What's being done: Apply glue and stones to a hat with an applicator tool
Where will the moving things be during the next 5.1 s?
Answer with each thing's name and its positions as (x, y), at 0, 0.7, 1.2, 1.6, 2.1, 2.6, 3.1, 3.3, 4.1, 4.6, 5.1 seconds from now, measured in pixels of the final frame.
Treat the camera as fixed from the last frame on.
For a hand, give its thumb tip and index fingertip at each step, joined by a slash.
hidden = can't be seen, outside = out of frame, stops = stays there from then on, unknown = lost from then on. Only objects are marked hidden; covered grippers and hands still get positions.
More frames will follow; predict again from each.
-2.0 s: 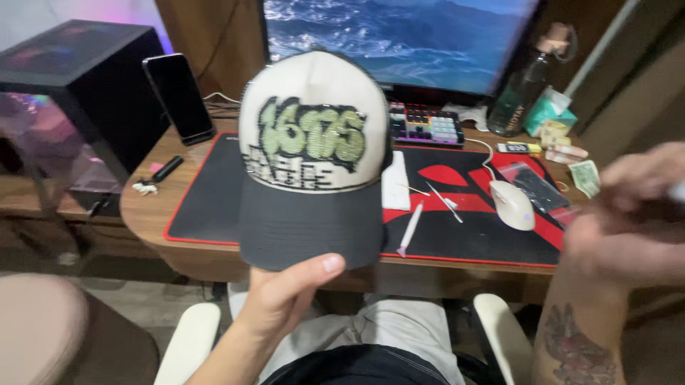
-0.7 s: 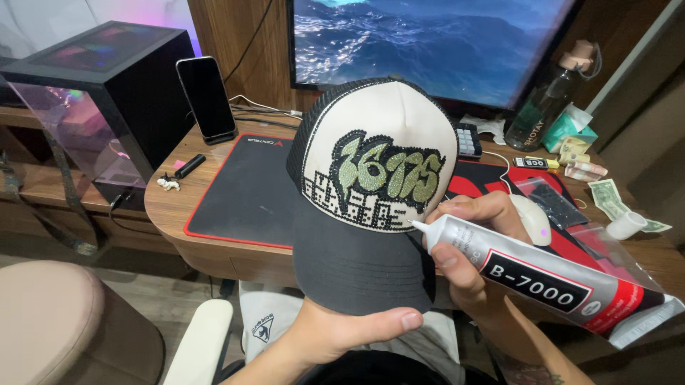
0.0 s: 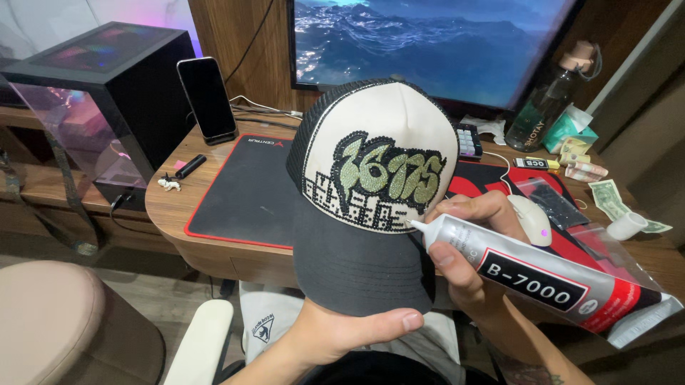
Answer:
B-7000 glue tube: (541, 281) (540, 280) (540, 279) (539, 279) (539, 279) (542, 280) (543, 278) (544, 278) (547, 275) (555, 278) (534, 252)
left hand: (412, 317)/(404, 231) (411, 316)/(406, 229) (413, 316)/(407, 230) (414, 317)/(406, 233) (413, 317)/(408, 229) (413, 317)/(408, 229) (411, 317)/(406, 235) (412, 316)/(406, 233) (411, 316)/(400, 228) (407, 315)/(402, 234) (384, 288)/(374, 224)
right hand: (437, 245)/(454, 223) (435, 245)/(451, 223) (434, 244)/(452, 223) (434, 245)/(452, 222) (434, 244)/(450, 221) (436, 244)/(455, 225) (439, 242)/(455, 223) (440, 243)/(457, 223) (440, 239)/(455, 221) (455, 240)/(469, 216) (428, 224)/(444, 209)

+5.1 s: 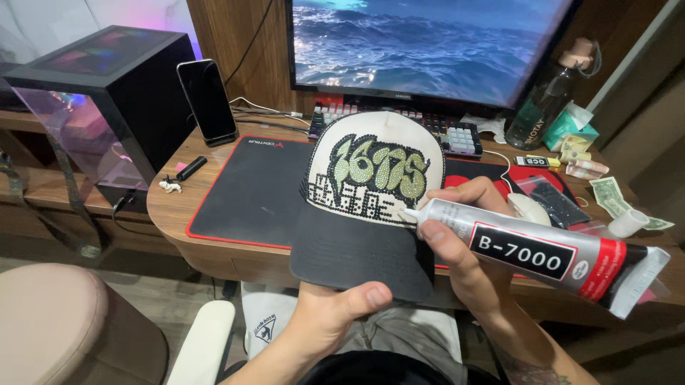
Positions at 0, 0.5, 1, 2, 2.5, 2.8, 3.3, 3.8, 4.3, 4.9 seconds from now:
B-7000 glue tube: (532, 250) (528, 254) (532, 254) (541, 253) (537, 260) (535, 260) (540, 255) (535, 265) (543, 262) (538, 277)
left hand: (383, 288)/(373, 225) (394, 295)/(381, 222) (397, 299)/(383, 219) (392, 295)/(381, 223) (394, 298)/(381, 218) (394, 301)/(383, 220) (394, 299)/(383, 216) (394, 299)/(385, 223) (394, 300)/(383, 221) (400, 307)/(391, 228)
right hand: (426, 224)/(442, 209) (424, 230)/(439, 209) (426, 230)/(443, 211) (437, 225)/(451, 211) (426, 231)/(442, 216) (425, 230)/(444, 215) (433, 228)/(448, 212) (425, 233)/(445, 217) (431, 232)/(450, 215) (426, 240)/(448, 222)

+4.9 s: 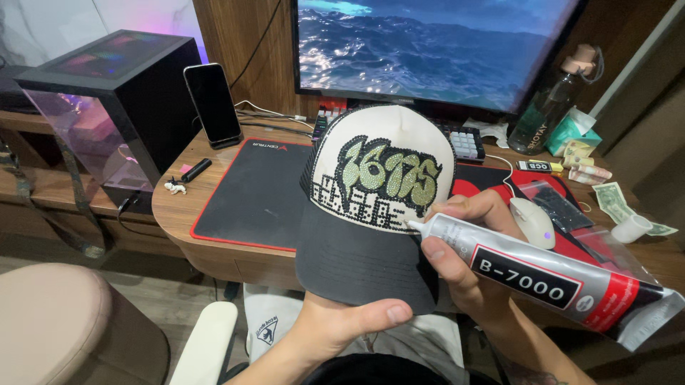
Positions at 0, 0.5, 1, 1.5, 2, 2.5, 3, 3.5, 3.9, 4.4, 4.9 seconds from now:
black and white rhinestone trucker cap: (374, 207) (370, 205) (370, 205) (371, 205) (372, 205) (372, 206) (380, 211) (314, 162) (263, 139) (270, 142) (280, 146)
B-7000 glue tube: (539, 279) (547, 273) (546, 271) (545, 271) (547, 273) (544, 272) (579, 235) (579, 169) (471, 163) (483, 130) (449, 180)
left hand: (403, 307)/(394, 230) (400, 304)/(390, 228) (399, 304)/(390, 228) (398, 302)/(391, 227) (398, 303)/(391, 228) (399, 304)/(391, 223) (355, 281)/(353, 219) (249, 194)/(288, 160) (194, 182)/(227, 139) (211, 184)/(241, 149) (231, 189)/(254, 153)
right hand: (429, 242)/(451, 225) (436, 236)/(458, 223) (435, 235)/(458, 222) (433, 236)/(457, 224) (436, 236)/(457, 221) (433, 236)/(458, 223) (503, 209)/(503, 194) (498, 142)/(505, 140) (449, 153)/(450, 132) (458, 118)/(504, 74) (432, 179)/(429, 162)

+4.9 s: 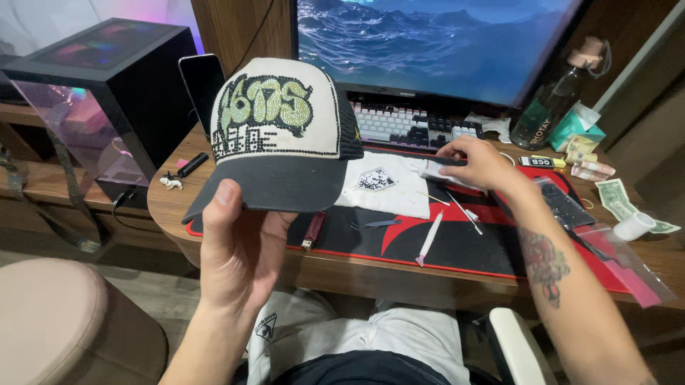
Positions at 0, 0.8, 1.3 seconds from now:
black and white rhinestone trucker cap: (280, 139) (360, 202) (391, 252)
B-7000 glue tube: (452, 174) (472, 182) hidden
cotton swab: (438, 200) (531, 158) (445, 259)
left hand: (229, 184)/(254, 146) (328, 262)/(325, 193) (294, 244)/(365, 220)
right hand: (434, 173)/(431, 156) (525, 154)/(527, 155) (460, 258)/(465, 245)

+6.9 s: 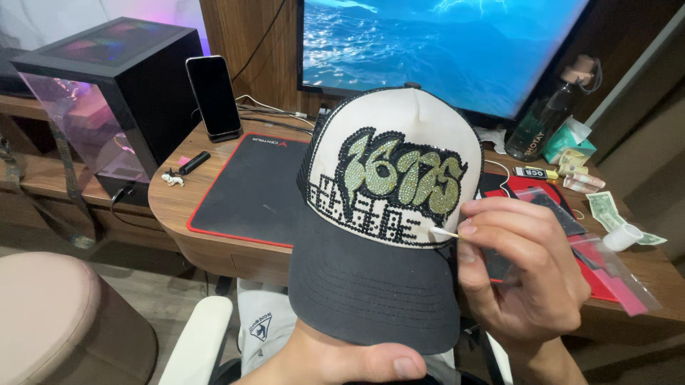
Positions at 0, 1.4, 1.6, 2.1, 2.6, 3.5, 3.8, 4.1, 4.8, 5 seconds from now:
black and white rhinestone trucker cap: hidden (381, 223) (381, 224) (382, 223) (383, 224) (315, 175) (290, 165) (292, 169) (281, 162) (273, 160)
cotton swab: (449, 234) (443, 232) (441, 233) (435, 231) (435, 232) (499, 148) hidden hidden hidden hidden
right hand: (467, 235)/(469, 236) (459, 236)/(462, 231) (456, 237)/(458, 233) (449, 236)/(456, 231) (450, 236)/(453, 233) (494, 149)/(493, 149) (423, 197)/(425, 197) (421, 199)/(426, 200) (423, 200)/(426, 198) (416, 202)/(415, 191)

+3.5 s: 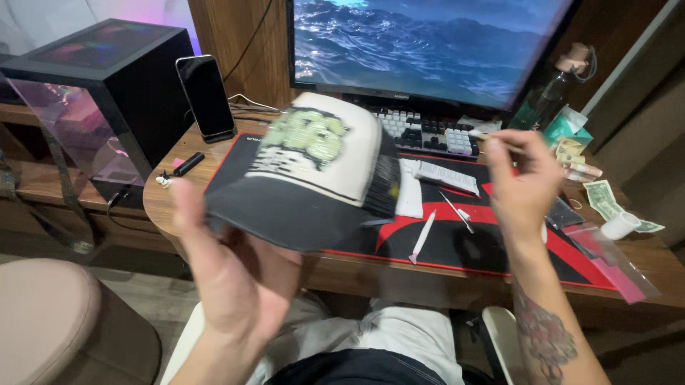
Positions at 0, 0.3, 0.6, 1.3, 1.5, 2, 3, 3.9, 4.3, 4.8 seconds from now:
black and white rhinestone trucker cap: (305, 173) (279, 164) (281, 168) (270, 162) (261, 160) (251, 155) (241, 153) (245, 157) (249, 157) (257, 166)
cotton swab: (492, 141) hidden hidden hidden hidden (432, 198) (432, 198) (432, 198) (432, 198) hidden
white rhinestone picker pen with pink end: (424, 235) (424, 235) (424, 235) (424, 235) (424, 235) (424, 235) (396, 158) (379, 152) (380, 151) (447, 130)
left hand: (176, 191)/(259, 144) (132, 181)/(221, 144) (142, 176)/(241, 139) (132, 168)/(236, 142) (118, 170)/(220, 147) (101, 166)/(175, 177) (93, 162)/(186, 138) (100, 163)/(180, 165) (105, 164)/(171, 175) (160, 169)/(233, 141)
right hand: (488, 142)/(487, 142) (419, 192)/(421, 192) (417, 194)/(422, 195) (419, 196)/(423, 193) (412, 197)/(411, 187) (447, 226)/(433, 220) (366, 160)/(366, 157) (357, 162)/(359, 169) (358, 162)/(361, 169) (419, 137)/(414, 141)

